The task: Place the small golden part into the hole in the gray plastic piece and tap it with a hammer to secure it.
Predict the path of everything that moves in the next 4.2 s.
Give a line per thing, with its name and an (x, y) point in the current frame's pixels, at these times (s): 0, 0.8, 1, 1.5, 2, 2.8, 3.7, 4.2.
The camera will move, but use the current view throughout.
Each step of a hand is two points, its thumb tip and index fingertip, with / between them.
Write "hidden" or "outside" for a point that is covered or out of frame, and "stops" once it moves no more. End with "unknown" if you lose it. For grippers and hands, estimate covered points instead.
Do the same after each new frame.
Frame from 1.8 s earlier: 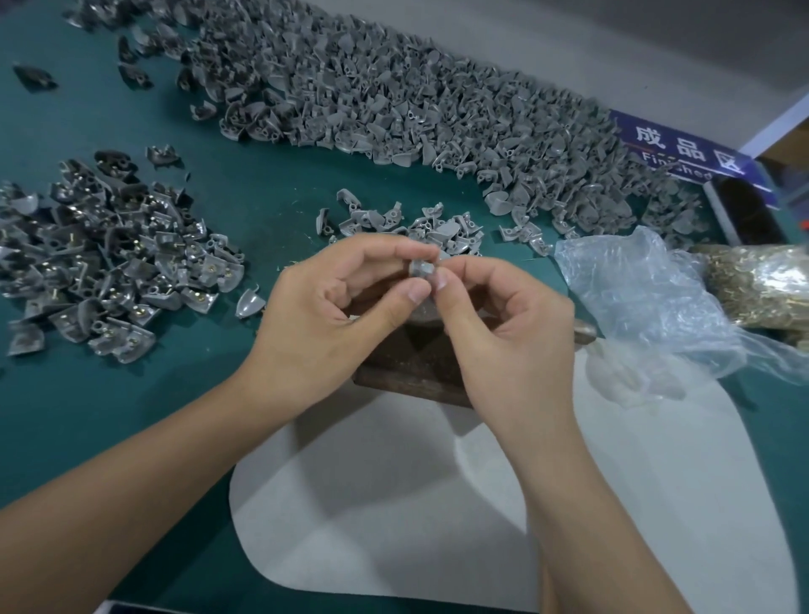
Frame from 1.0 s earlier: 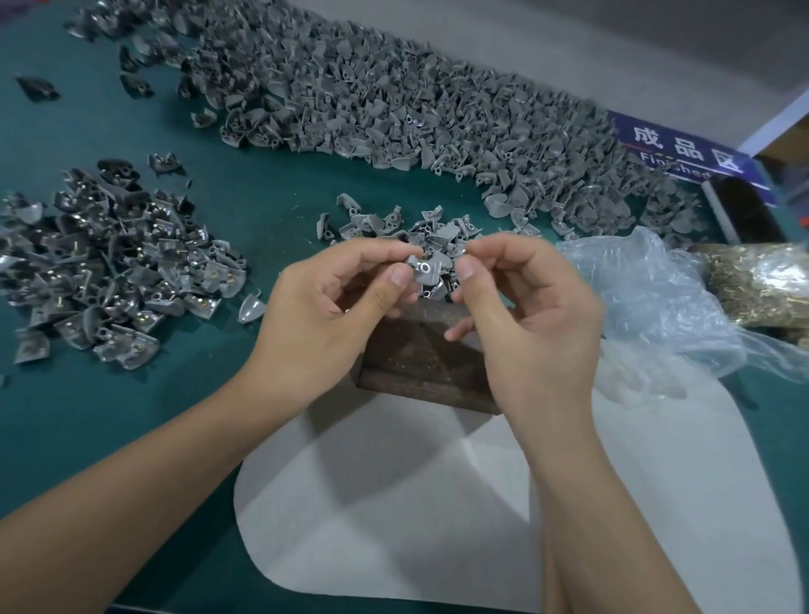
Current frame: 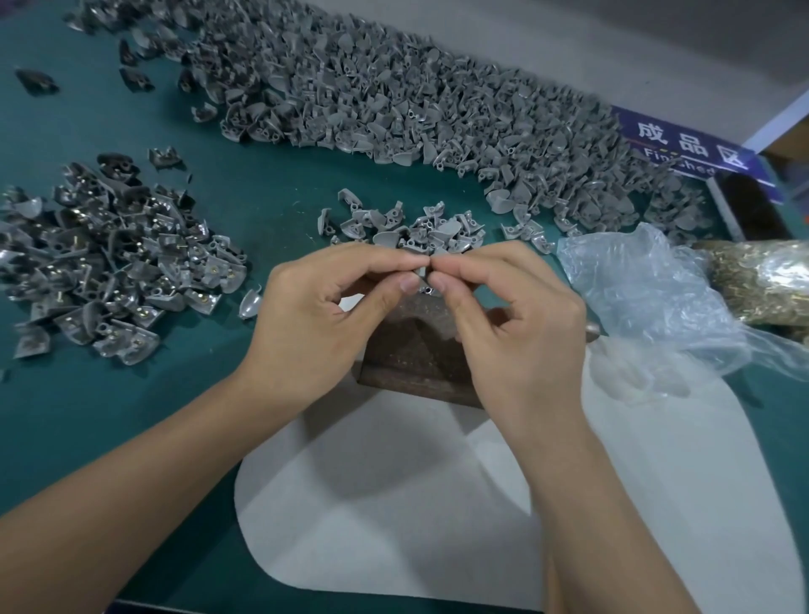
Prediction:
right hand: (446, 275)/(441, 257) (467, 253)/(458, 234) (464, 259)/(472, 210) (451, 260)/(455, 238) (439, 278)/(433, 264) (440, 288)/(432, 280) (439, 285)/(433, 283) (439, 280)/(433, 269)

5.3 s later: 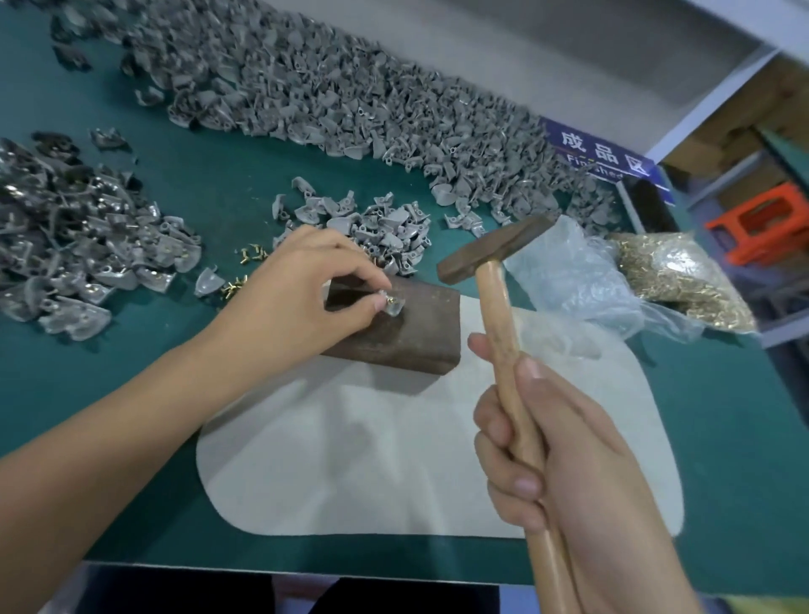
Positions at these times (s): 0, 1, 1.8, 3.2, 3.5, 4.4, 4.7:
wooden-handled hammer: (508, 361) (454, 351) (447, 356) (462, 361) (456, 340) (509, 374) (488, 507)
gray plastic piece: (393, 305) (377, 294) (374, 297) (382, 290) (369, 304) (369, 304) (375, 293)
left hand: (383, 300)/(388, 287) (391, 301)/(388, 297) (390, 300)/(388, 295) (382, 282)/(381, 272) (266, 176)/(282, 157) (356, 308)/(389, 283) (366, 298)/(384, 284)
right hand: (510, 359)/(465, 347) (462, 364)/(430, 353) (465, 374)/(422, 367) (471, 380)/(445, 404) (473, 357)/(429, 329) (505, 390)/(509, 379) (424, 325)/(423, 295)

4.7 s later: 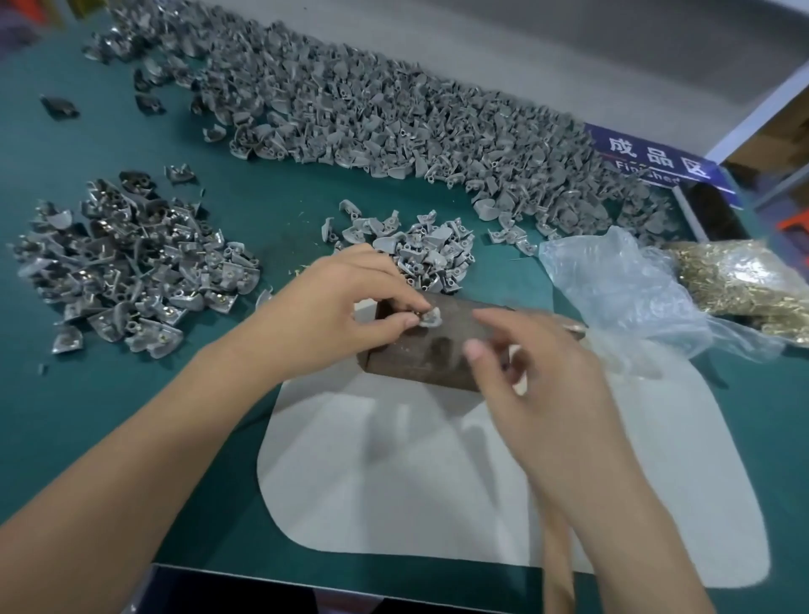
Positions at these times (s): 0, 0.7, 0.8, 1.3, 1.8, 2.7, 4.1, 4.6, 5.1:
gray plastic piece: (430, 318) (427, 271) (432, 275) hidden hidden hidden (428, 207) (468, 229) (496, 219)
left hand: (413, 316)/(430, 301) (430, 290)/(410, 297) (432, 307)/(419, 311) (599, 418)/(563, 399) (579, 457)/(558, 460) (590, 480)/(617, 490) (401, 228)/(417, 223) (421, 252)/(438, 236) (429, 265)/(436, 246)
right hand: (472, 344)/(470, 312) (432, 268)/(435, 269) (438, 266)/(437, 269) (457, 260)/(453, 267) (468, 263)/(467, 269) (485, 249)/(478, 247) (451, 264)/(450, 258) stops

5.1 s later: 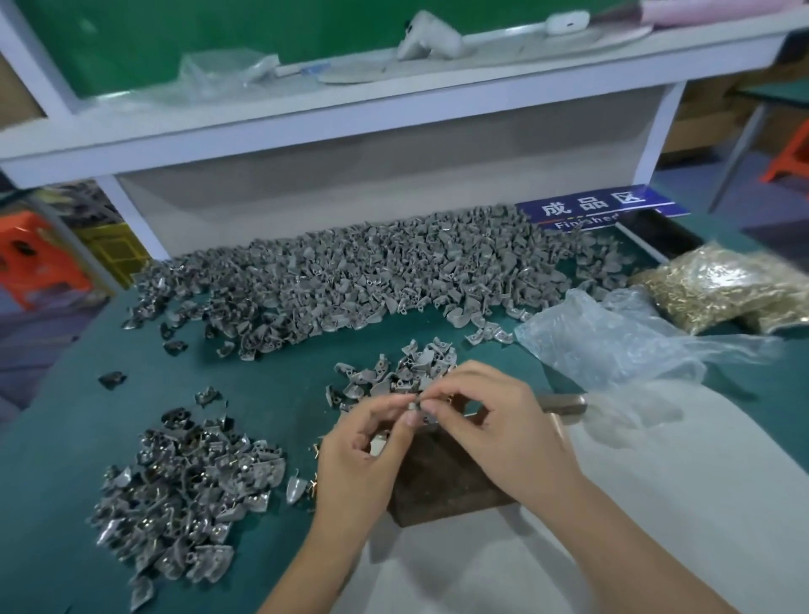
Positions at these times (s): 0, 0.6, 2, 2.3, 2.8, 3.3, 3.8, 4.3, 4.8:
gray plastic piece: (413, 406) (436, 385) (436, 397) (436, 397) (440, 397) (442, 399) (436, 401) (436, 406) (463, 447)
small golden pin: hidden (439, 382) hidden (436, 390) (437, 391) (437, 393) (438, 395) (450, 418) (463, 443)
left hand: (411, 413)/(411, 394) (433, 391)/(437, 381) (434, 397)/(433, 389) (433, 402)/(430, 395) (436, 398)/(433, 388) (436, 399)/(434, 386) (430, 403)/(428, 394) (435, 409)/(432, 395) (455, 447)/(453, 444)
right hand: (430, 403)/(426, 396) (448, 387)/(446, 386) (448, 395)/(439, 394) (451, 396)/(445, 393) (452, 397)/(446, 393) (453, 400)/(448, 398) (448, 402)/(444, 404) (448, 410)/(443, 409) (544, 483)/(573, 459)

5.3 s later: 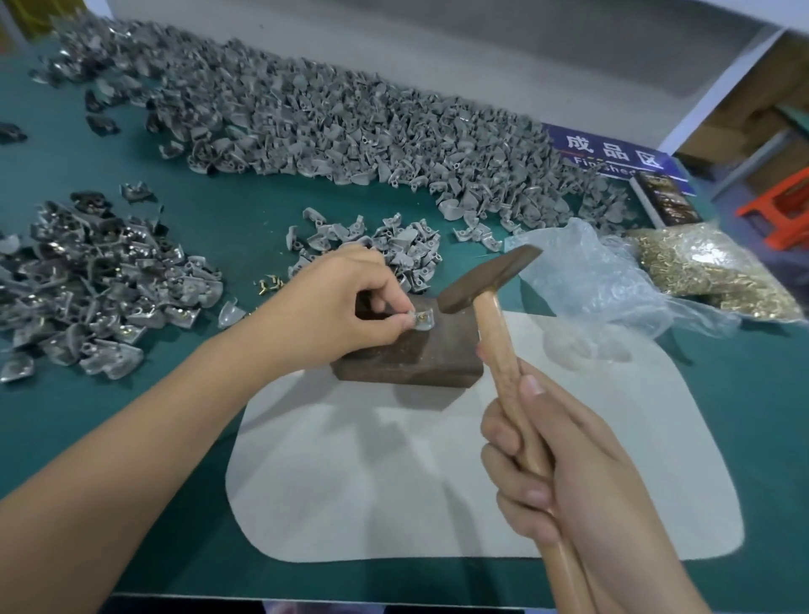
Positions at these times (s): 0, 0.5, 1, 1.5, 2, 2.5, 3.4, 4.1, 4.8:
wooden-handled hammer: (507, 377) (500, 366) (506, 368) (503, 371) (550, 384) (546, 308) stops
gray plastic piece: (423, 319) (422, 320) (421, 321) (420, 320) (421, 320) (399, 277) (397, 261) stops
left hand: (413, 320)/(408, 320) (410, 318)/(407, 319) (411, 318)/(408, 318) (411, 317)/(406, 318) (411, 318)/(412, 317) (388, 272)/(389, 266) (383, 268)/(386, 253) stops
right hand: (518, 382)/(468, 362) (506, 374)/(457, 351) (514, 371)/(461, 349) (502, 377)/(462, 350) (538, 381)/(519, 345) (411, 282)/(397, 264) (416, 259)/(409, 242) (410, 268)/(403, 260) (409, 268)/(403, 264)

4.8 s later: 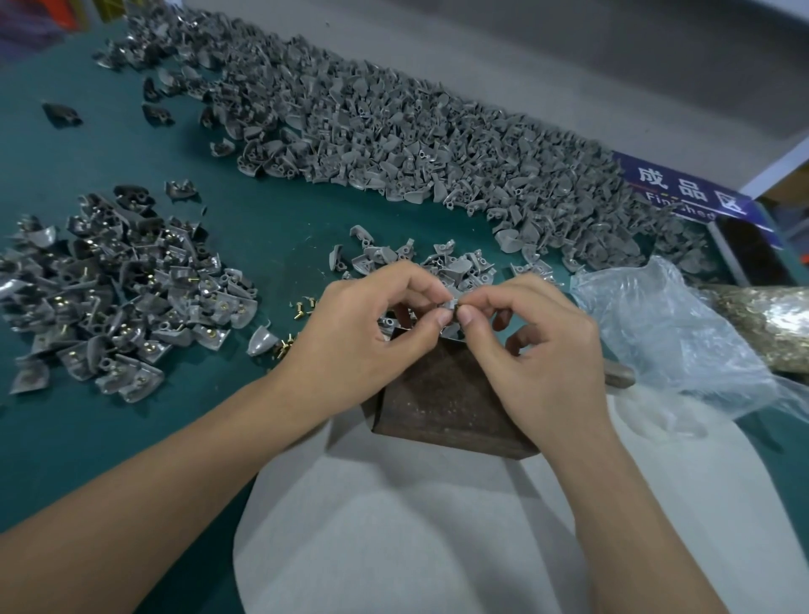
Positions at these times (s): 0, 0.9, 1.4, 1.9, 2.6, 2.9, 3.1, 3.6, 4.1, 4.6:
wooden-handled hammer: (617, 375) (617, 375) (617, 375) (641, 475) (560, 479) (569, 471) (557, 476) (557, 477) (556, 478) (547, 479)
gray plastic piece: (450, 310) (448, 307) (473, 357) (471, 372) stops
left hand: (444, 311)/(448, 294) (445, 309)/(450, 291) (462, 348)/(461, 345) (457, 370)/(451, 371) (456, 370)/(448, 376) stops
right hand: (467, 313)/(461, 309) (465, 314)/(459, 300) (578, 383)/(585, 387) (651, 490)/(605, 463) (595, 534)/(516, 476) (600, 533)/(522, 471) (594, 533)/(516, 476) (592, 533)/(512, 499) (591, 535)/(511, 481) (577, 544)/(508, 463)

